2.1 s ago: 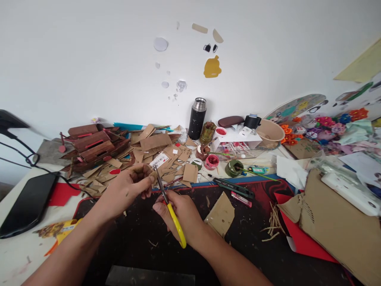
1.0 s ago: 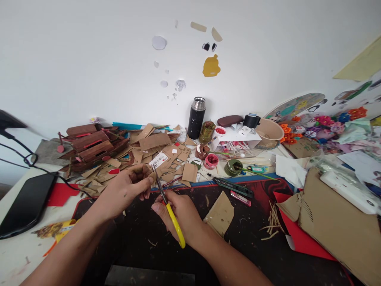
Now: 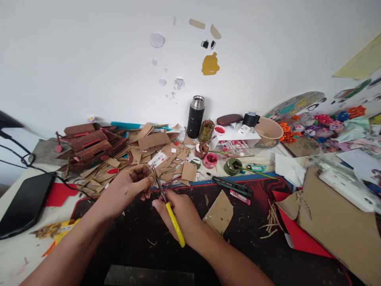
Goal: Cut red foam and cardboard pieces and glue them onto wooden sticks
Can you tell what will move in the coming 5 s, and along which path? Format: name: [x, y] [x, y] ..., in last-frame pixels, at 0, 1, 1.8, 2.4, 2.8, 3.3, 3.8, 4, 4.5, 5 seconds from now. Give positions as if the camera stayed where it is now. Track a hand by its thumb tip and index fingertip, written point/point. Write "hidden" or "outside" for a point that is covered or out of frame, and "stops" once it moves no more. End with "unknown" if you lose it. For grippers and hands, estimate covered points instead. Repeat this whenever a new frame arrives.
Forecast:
scissors with red and yellow handles: [167, 203] [167, 203] [178, 193] [179, 191] [179, 191] [182, 190] [182, 189] stops
wooden stick with small cardboard piece: [151, 175] [152, 174] [155, 180] [164, 187] [165, 185] [165, 181] [166, 187] stops
left hand: [157, 181]/[150, 186] [156, 180]/[151, 186] [162, 183]/[154, 188] [171, 190]/[162, 195] [172, 185]/[165, 192] [170, 182]/[163, 187] [171, 192]/[165, 191] [173, 193]/[167, 186] [169, 188]/[166, 183] [171, 190]/[169, 186]
right hand: [153, 202]/[158, 208] [158, 200]/[159, 205] [163, 188]/[165, 198] [162, 188]/[167, 192] [162, 187]/[167, 192] [170, 182]/[169, 190] [169, 181]/[170, 188] [172, 179]/[174, 190] [172, 178]/[173, 193] [171, 179]/[176, 199]

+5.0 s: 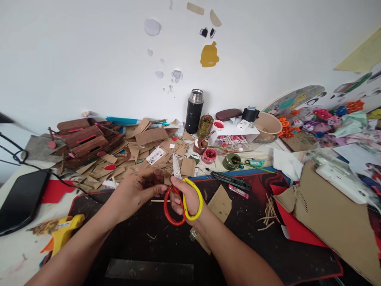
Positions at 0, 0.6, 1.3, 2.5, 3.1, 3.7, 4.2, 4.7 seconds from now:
scissors with red and yellow handles: [181, 182] [180, 182] [180, 183] [179, 184] [177, 185] [177, 186] [168, 194] [165, 198]
wooden stick with small cardboard piece: [167, 182] [167, 181] [167, 180] [165, 181] [162, 177] [149, 168] [145, 164] [146, 165]
left hand: [169, 185]/[168, 182] [169, 185]/[166, 185] [172, 185]/[172, 179] [170, 184]/[173, 178] [169, 181]/[168, 186] [156, 169]/[147, 182] [150, 165]/[140, 175] [148, 166]/[140, 175]
right hand: [170, 174]/[175, 194] [169, 174]/[174, 194] [168, 176]/[172, 194] [167, 178]/[172, 194] [165, 179]/[169, 194] [165, 179]/[165, 190] [162, 195]/[150, 194] [148, 205]/[149, 199]

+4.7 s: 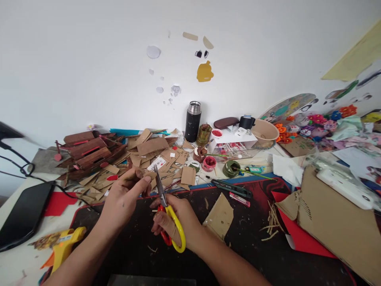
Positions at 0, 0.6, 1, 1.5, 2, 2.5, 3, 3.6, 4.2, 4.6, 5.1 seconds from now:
scissors with red and yellow handles: [166, 207] [165, 208] [168, 207] [168, 206] [168, 205] [169, 204] [175, 198] [183, 190] [186, 187] [182, 191] [182, 190]
wooden stick with small cardboard piece: [148, 175] [147, 174] [153, 178] [155, 179] [155, 178] [156, 178] [156, 179] [158, 177] [170, 186] [166, 194] [166, 192]
left hand: [150, 176]/[142, 185] [147, 175]/[138, 183] [155, 179]/[147, 189] [158, 181]/[148, 190] [161, 181]/[151, 190] [160, 181]/[152, 190] [161, 180]/[152, 190] [162, 177]/[155, 191] [176, 191]/[165, 201] [169, 199]/[170, 196] [170, 197]/[166, 190]
right hand: [150, 215]/[151, 208] [154, 215]/[149, 209] [151, 209]/[154, 213] [152, 207]/[156, 213] [154, 204]/[159, 213] [153, 205]/[161, 213] unknown

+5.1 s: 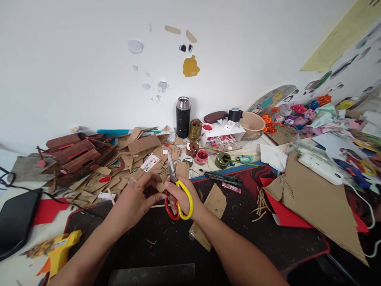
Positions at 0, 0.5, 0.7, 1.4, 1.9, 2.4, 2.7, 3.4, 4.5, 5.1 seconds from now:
scissors with red and yellow handles: [176, 184] [176, 184] [175, 185] [174, 186] [175, 186] [175, 185] [174, 186] [173, 187] [171, 189] [170, 190]
left hand: [165, 192]/[160, 186] [163, 194]/[161, 188] [164, 192]/[159, 188] [160, 191]/[156, 190] [159, 191]/[155, 192] [160, 190]/[155, 188] [159, 192]/[159, 189] [158, 193]/[160, 189] [157, 192]/[161, 189] [151, 193]/[156, 189]
right hand: [162, 181]/[166, 187] [161, 182]/[167, 190] [160, 184]/[166, 192] [159, 184]/[165, 191] [160, 184]/[165, 190] [161, 183]/[165, 188] [159, 185]/[164, 190] [157, 186]/[164, 191] [156, 188]/[164, 193] [155, 190]/[160, 193]

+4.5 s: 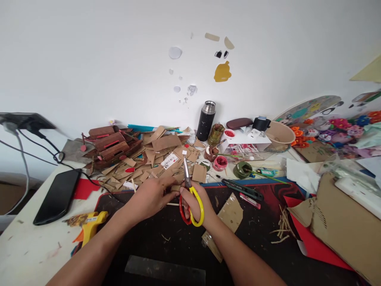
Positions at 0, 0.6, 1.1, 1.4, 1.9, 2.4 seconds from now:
scissors with red and yellow handles: [189, 190] [187, 191] [188, 190] [188, 190] [190, 190] [197, 194]
wooden stick with small cardboard piece: [176, 188] [174, 190] [173, 190] [158, 183] [153, 179] [133, 184]
left hand: [175, 191]/[178, 188] [171, 191]/[174, 188] [171, 192]/[174, 190] [166, 184]/[168, 181] [166, 180]/[162, 183] [143, 185]/[139, 191]
right hand: [176, 186]/[182, 192] [175, 188]/[178, 192] [175, 188]/[179, 193] [175, 188]/[178, 193] [176, 189]/[179, 195] [187, 201]/[195, 195]

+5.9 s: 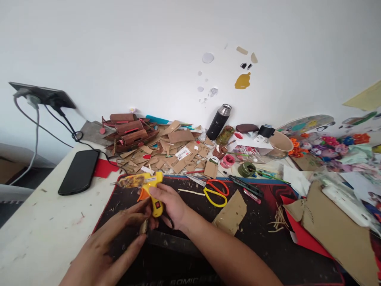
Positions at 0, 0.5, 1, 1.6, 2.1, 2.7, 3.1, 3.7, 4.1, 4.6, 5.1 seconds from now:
yellow hot glue gun: [150, 184] [203, 168] [216, 169] [210, 168] stops
wooden stick with small cardboard piece: [144, 226] [157, 160] [176, 151] [180, 156] stops
left hand: [148, 241]/[145, 218] [163, 162]/[158, 163] [185, 155]/[178, 154] [188, 159]/[183, 160] stops
right hand: [147, 188]/[141, 195] [198, 167]/[190, 184] [210, 166]/[197, 180] [204, 169]/[197, 189] [202, 168]/[198, 189] [202, 168]/[197, 188] [201, 169]/[197, 190] stops

